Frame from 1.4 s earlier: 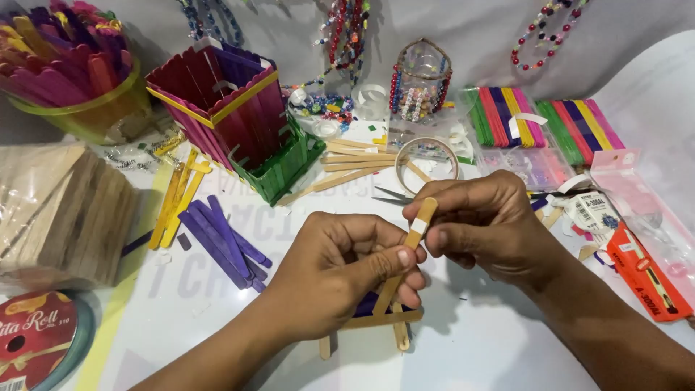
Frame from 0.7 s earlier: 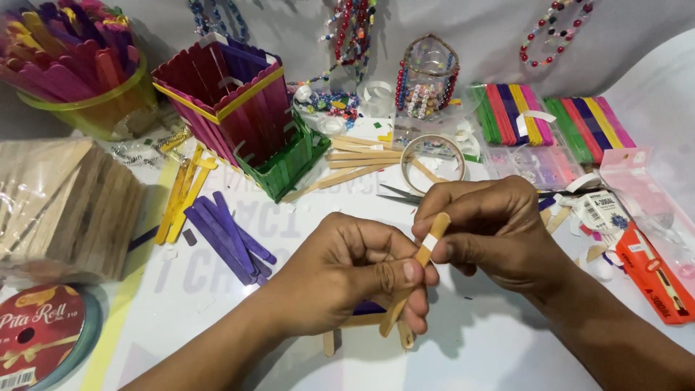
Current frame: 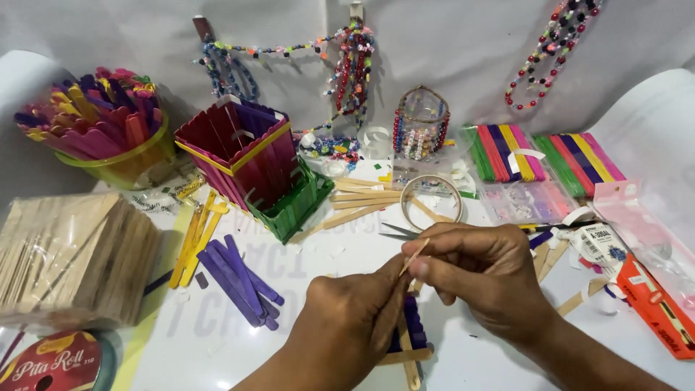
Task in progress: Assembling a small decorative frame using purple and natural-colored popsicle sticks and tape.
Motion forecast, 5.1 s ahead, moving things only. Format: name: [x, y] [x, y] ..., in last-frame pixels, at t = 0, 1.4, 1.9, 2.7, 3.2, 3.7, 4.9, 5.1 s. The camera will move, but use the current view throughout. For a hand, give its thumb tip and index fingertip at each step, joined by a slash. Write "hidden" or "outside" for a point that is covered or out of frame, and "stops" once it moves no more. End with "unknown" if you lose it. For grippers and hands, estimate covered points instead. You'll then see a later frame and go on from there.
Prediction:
natural wooden popsicle stick: [402, 272] [404, 275] [401, 281] [397, 290] [404, 276] [392, 287] [393, 297] [396, 297]
left hand: [408, 286]/[416, 244] [406, 289]/[415, 246] [419, 318]/[425, 270] [406, 273]/[403, 278] [404, 283]/[391, 285] [401, 273]/[407, 275] [406, 277]/[407, 295] [409, 282]/[410, 291]
right hand: [414, 266]/[411, 259] [419, 267]/[415, 260] [413, 277]/[460, 287] [429, 256]/[408, 243] [409, 273]/[421, 277] [414, 272]/[416, 265] [415, 274]/[409, 274] [419, 277]/[427, 279]

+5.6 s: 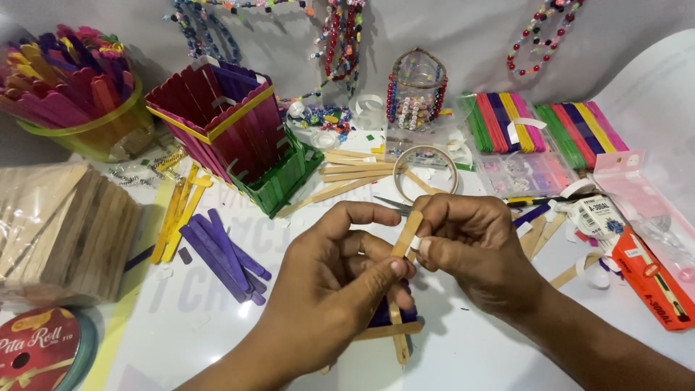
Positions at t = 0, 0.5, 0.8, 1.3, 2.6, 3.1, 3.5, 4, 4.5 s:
natural wooden popsicle stick: [393, 262] [397, 251] [406, 260] hidden [363, 228] [387, 261] [381, 251] [462, 188] [435, 225]
purple and natural popsicle stick frame: [378, 312] [378, 312] [378, 312] [378, 312] [378, 312] [378, 312] [378, 312] [354, 302] [382, 309]
left hand: [405, 263]/[398, 225] [389, 254]/[384, 217] [381, 268]/[391, 237] [373, 260]/[383, 236] [360, 220]/[361, 232] [383, 265]/[392, 254] [385, 252]/[378, 254] [350, 285]/[322, 267] [358, 298]/[327, 299]
right hand: [416, 246]/[421, 248] [417, 252]/[421, 250] [419, 260]/[427, 251] [426, 245]/[426, 239] [396, 277]/[389, 274] [396, 290]/[399, 291] [388, 274]/[388, 265] [462, 208]/[467, 210] [442, 237]/[438, 219]

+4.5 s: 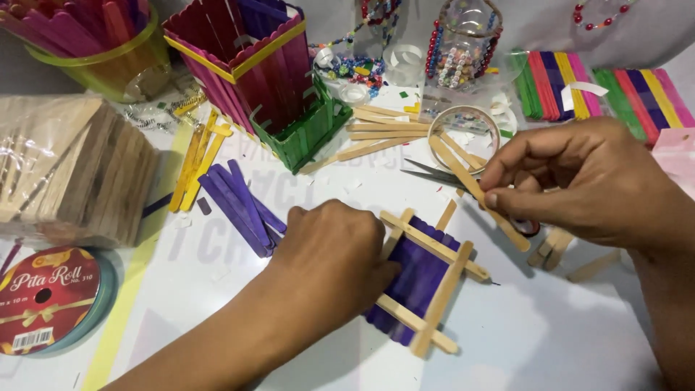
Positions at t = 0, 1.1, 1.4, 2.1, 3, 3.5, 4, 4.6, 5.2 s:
natural wooden popsicle stick: [479, 193] [385, 183] [395, 244] [386, 248] [444, 223] [413, 268] [407, 271] [405, 253] [403, 243]
purple and natural popsicle stick frame: [416, 279] [418, 284] [442, 278] [421, 264] [421, 264] [422, 316] [406, 282] stops
left hand: [385, 265]/[352, 264] [383, 197]/[381, 203] [388, 251]/[386, 258] [372, 243]/[379, 257] [335, 268]/[350, 243] [352, 262]/[391, 265] [349, 286]/[332, 286] [331, 259]/[320, 267] [326, 250]/[313, 270]
right hand: [486, 208]/[483, 187] [438, 266]/[444, 228] [436, 236]/[423, 222] [442, 217]/[436, 197] [488, 198]/[479, 182] [446, 260]/[438, 242] [432, 266]/[432, 262] [433, 262]/[423, 232] [451, 238]/[441, 238]

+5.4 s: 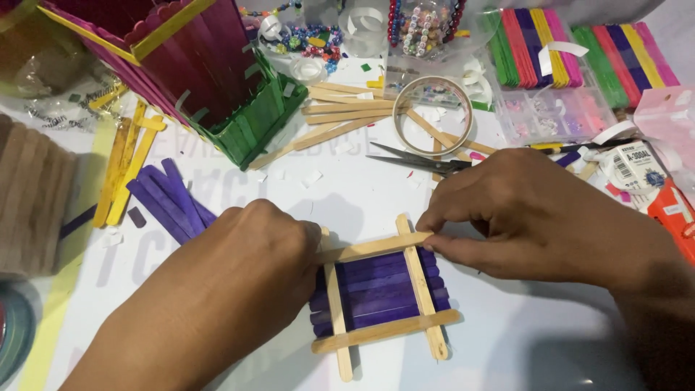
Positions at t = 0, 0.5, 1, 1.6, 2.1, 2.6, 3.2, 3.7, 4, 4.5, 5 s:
left hand: [279, 263]/[273, 284] [293, 264]/[285, 279] [296, 272]/[287, 285] [305, 269]/[289, 279] [312, 266]/[289, 290] [314, 257]/[276, 286] [283, 267]/[280, 269] [318, 238]/[290, 261] [298, 249]/[298, 266] [305, 244]/[294, 257] [302, 251]/[305, 265]
right hand: [424, 242]/[425, 244] [423, 244]/[427, 250] [463, 242]/[450, 262] [440, 250]/[433, 262] [430, 251]/[436, 264] [423, 261]/[427, 269] [438, 241]/[426, 231] [378, 255]/[362, 245] [377, 250]/[379, 265] [359, 260]/[355, 249] [370, 258]/[364, 249]

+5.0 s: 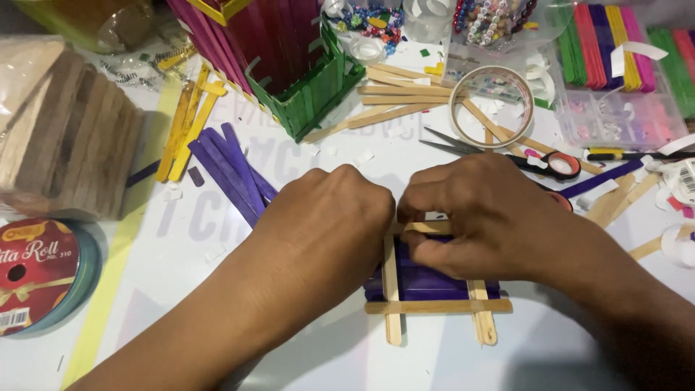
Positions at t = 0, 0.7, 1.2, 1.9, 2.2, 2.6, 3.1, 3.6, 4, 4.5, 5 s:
left hand: [353, 224]/[353, 238] [346, 218]/[337, 238] [360, 238]/[339, 245] [355, 230]/[381, 229] [359, 236]/[376, 227] [362, 231]/[373, 234] [362, 227]/[376, 237] [358, 225]/[376, 237] [344, 247]/[376, 246] [368, 220]/[328, 241] [355, 230]/[333, 247]
right hand: [420, 238]/[413, 229] [434, 228]/[459, 233] [508, 215]/[502, 203] [494, 240]/[474, 231] [492, 240]/[471, 230] [484, 236]/[472, 241] [486, 233]/[503, 243] [487, 235]/[501, 245] [486, 238]/[495, 247] [482, 231]/[496, 246] [503, 234]/[483, 242]

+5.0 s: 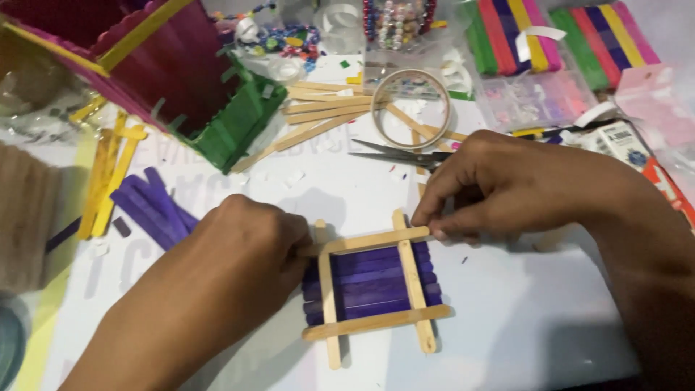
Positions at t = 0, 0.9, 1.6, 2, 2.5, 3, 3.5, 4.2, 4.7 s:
natural wooden popsicle stick: [366, 241] [353, 245] [354, 246] [334, 247] [359, 244] [363, 245] [368, 243] [346, 246] [365, 244]
left hand: [288, 255]/[267, 277] [278, 253]/[272, 270] [295, 251]/[298, 256] [284, 264]/[299, 256] [290, 253]/[292, 263] [286, 256]/[276, 271] [317, 251]/[307, 259] [308, 245]/[296, 259] [353, 257]/[339, 265]
right hand: [437, 232]/[423, 242] [373, 253]/[365, 249] [365, 241]/[354, 238] [336, 255]/[332, 262] [341, 249]/[356, 258] [404, 192]/[388, 182] [416, 234]/[442, 243] [361, 248]/[361, 250] [384, 243]/[383, 247]

